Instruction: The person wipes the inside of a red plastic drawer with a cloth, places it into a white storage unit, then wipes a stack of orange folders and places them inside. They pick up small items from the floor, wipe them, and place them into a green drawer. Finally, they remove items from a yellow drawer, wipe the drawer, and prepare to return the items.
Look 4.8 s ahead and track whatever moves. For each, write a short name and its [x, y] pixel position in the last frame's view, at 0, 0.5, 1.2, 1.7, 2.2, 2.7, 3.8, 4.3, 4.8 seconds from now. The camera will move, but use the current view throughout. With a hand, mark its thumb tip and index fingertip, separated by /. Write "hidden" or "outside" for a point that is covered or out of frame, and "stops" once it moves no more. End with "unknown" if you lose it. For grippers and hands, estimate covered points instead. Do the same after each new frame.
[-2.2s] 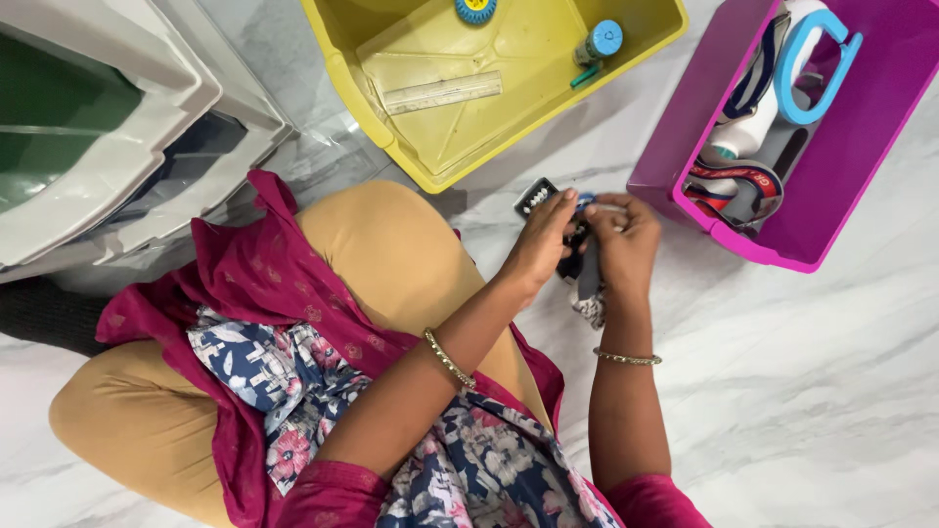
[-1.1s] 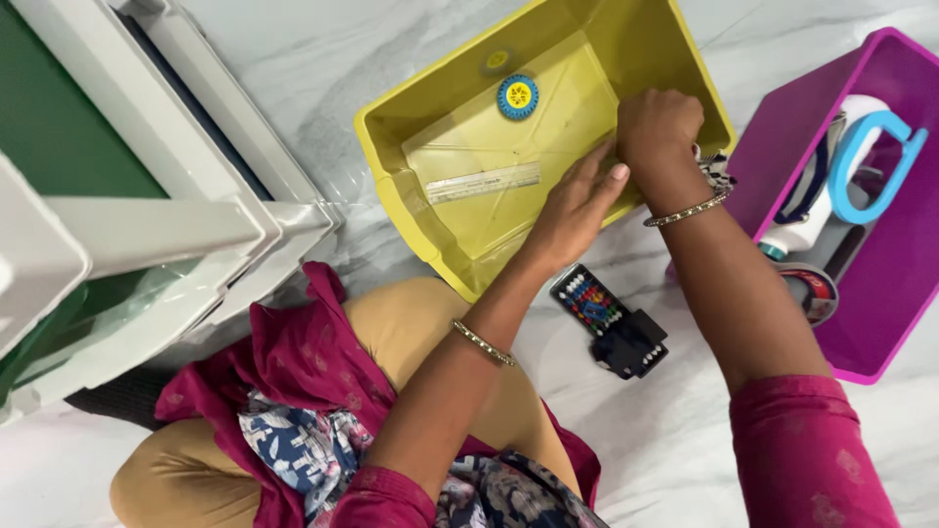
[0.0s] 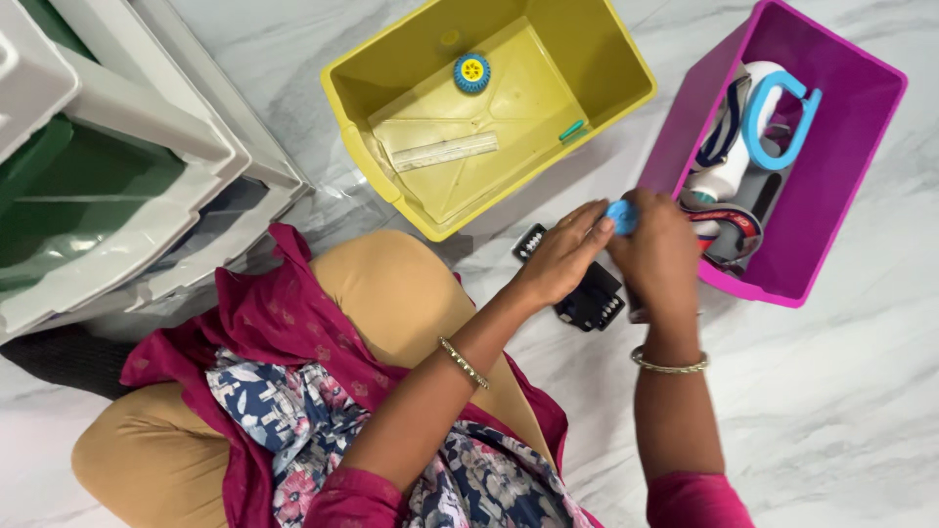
grey and white patterned cloth: [637, 305] [612, 317] [528, 154] [513, 159] [594, 220] [559, 372] [518, 186] [536, 163] [635, 337]
small bottle with blue cap: [621, 217] [601, 244] hidden hidden hidden [587, 232] stops
blue and yellow toy wheel: [471, 73] [471, 73] [479, 87] [475, 105] [549, 125] [545, 297] [536, 299] stops
clear plastic ruler: [445, 151] [445, 151] [445, 151] [445, 151] [445, 151] [445, 151] hidden [472, 119] [579, 280]
left hand: [611, 221]/[608, 200] [596, 227]/[597, 225] [460, 96]/[461, 99] [452, 96]/[463, 107] [500, 116]/[528, 109] [550, 307]/[527, 303] [470, 155]/[423, 120] [472, 140]/[449, 110] [422, 131]/[342, 93]
right hand: [609, 225]/[629, 204] [593, 255]/[612, 233] [493, 112]/[505, 77] [480, 113]/[496, 87] [563, 145]/[581, 116] [543, 314]/[546, 302] [499, 148]/[501, 134] [496, 113]/[499, 108] [616, 272]/[617, 275]

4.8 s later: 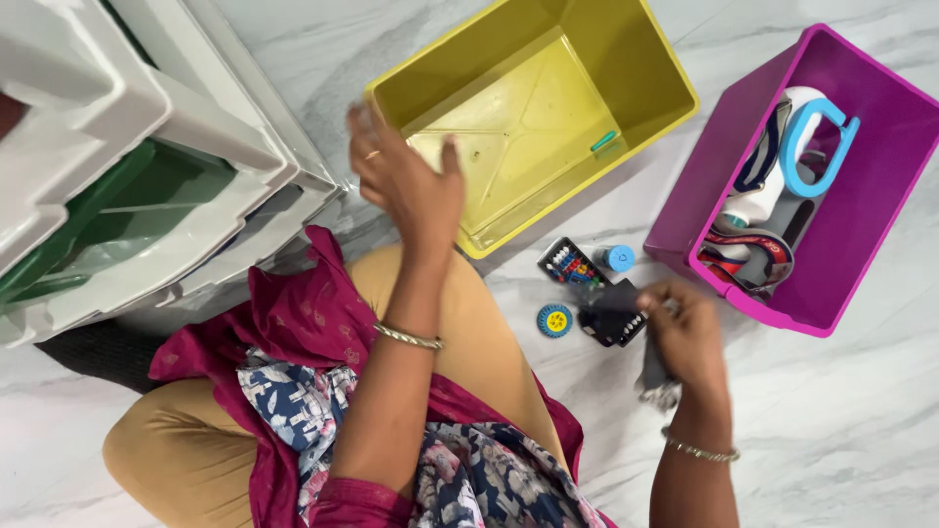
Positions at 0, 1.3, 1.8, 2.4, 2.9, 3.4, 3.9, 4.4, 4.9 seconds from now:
yellow plastic drawer: [528, 117] [543, 100] [531, 94] [507, 101] [507, 101] [507, 101] [507, 94] [444, 295] [442, 394]
grey and white patterned cloth: [657, 367] [644, 163] [524, 243] [383, 413] [290, 390] [517, 356] [535, 343] [558, 371] [289, 413]
clear plastic ruler: [605, 309] [545, 313] [545, 313] [545, 313] [545, 313] [545, 313] [545, 313] hidden hidden
teal pen cap: [603, 141] hidden [467, 151] [270, 348] hidden hidden hidden hidden hidden
green plastic drawer: [125, 205] [125, 205] [125, 205] [11, 278] [85, 239] [72, 228] stops
left hand: [449, 147]/[369, 107] [456, 188]/[445, 156] [439, 173]/[433, 176] [55, 301]/[7, 265] [154, 317]/[88, 260] [343, 216]/[277, 179] [424, 129]/[428, 124] [301, 387]/[311, 332] [278, 495]/[279, 450]
right hand: [640, 298]/[641, 301] [581, 123]/[581, 118] [481, 154]/[477, 147] [304, 343]/[305, 323] [179, 294]/[170, 266] [496, 359]/[521, 326] [524, 374]/[545, 326] [576, 402]/[654, 416] [270, 424]/[282, 327]

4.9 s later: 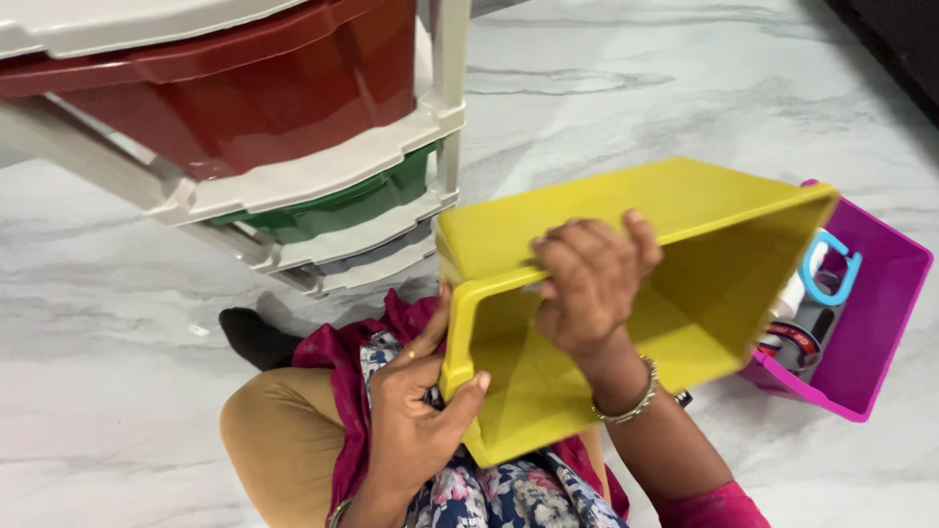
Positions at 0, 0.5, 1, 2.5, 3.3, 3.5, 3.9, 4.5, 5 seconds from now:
yellow plastic drawer: [624, 301] [611, 314] [599, 298] [578, 325] [584, 320] [586, 320] [589, 330] [586, 319] [569, 297]
grey and white patterned cloth: [540, 287] [762, 245] [647, 258] [462, 341] [463, 403] [484, 323] [480, 367] [474, 446] [555, 394]
left hand: [475, 380]/[480, 349] [463, 370]/[474, 355] [464, 381]/[469, 376] [368, 367]/[429, 372] [423, 356]/[433, 371] [430, 370]/[442, 372] [450, 374]/[450, 375] [430, 340]/[438, 348] [418, 323]/[426, 331]
right hand: [545, 278]/[541, 242] [846, 233]/[823, 215] [651, 199]/[669, 185] [464, 332]/[467, 294] [490, 410]/[470, 405] [482, 311]/[481, 303] [461, 372]/[453, 356] [492, 468]/[483, 445] [464, 477]/[462, 435]

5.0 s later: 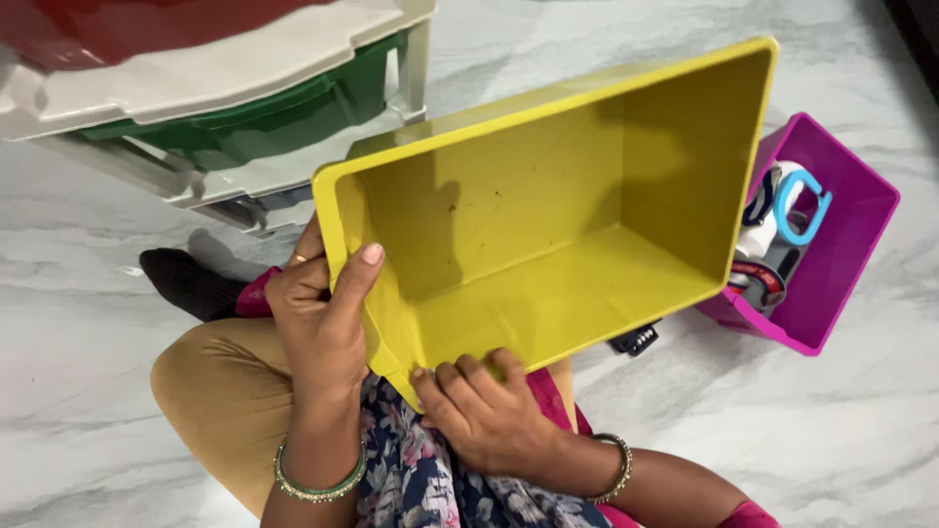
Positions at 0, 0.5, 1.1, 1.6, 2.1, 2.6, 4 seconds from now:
yellow plastic drawer: [550, 220] [552, 227] [553, 224] [550, 237] [548, 235] [543, 239] [537, 218]
grey and white patterned cloth: [526, 330] [610, 278] [504, 168] [519, 174] [533, 180] [546, 186] [562, 223]
left hand: [372, 249]/[382, 260] [377, 258]/[378, 283] [385, 282]/[389, 270] [382, 289]/[387, 282] [380, 292]/[374, 298] [366, 287]/[370, 288] [358, 284]/[368, 278]
right hand: [426, 415]/[425, 373] [637, 304]/[635, 272] [493, 186]/[505, 141] [469, 202]/[455, 170] [595, 151]/[606, 122] [548, 185]/[542, 141] [592, 243]/[568, 234]

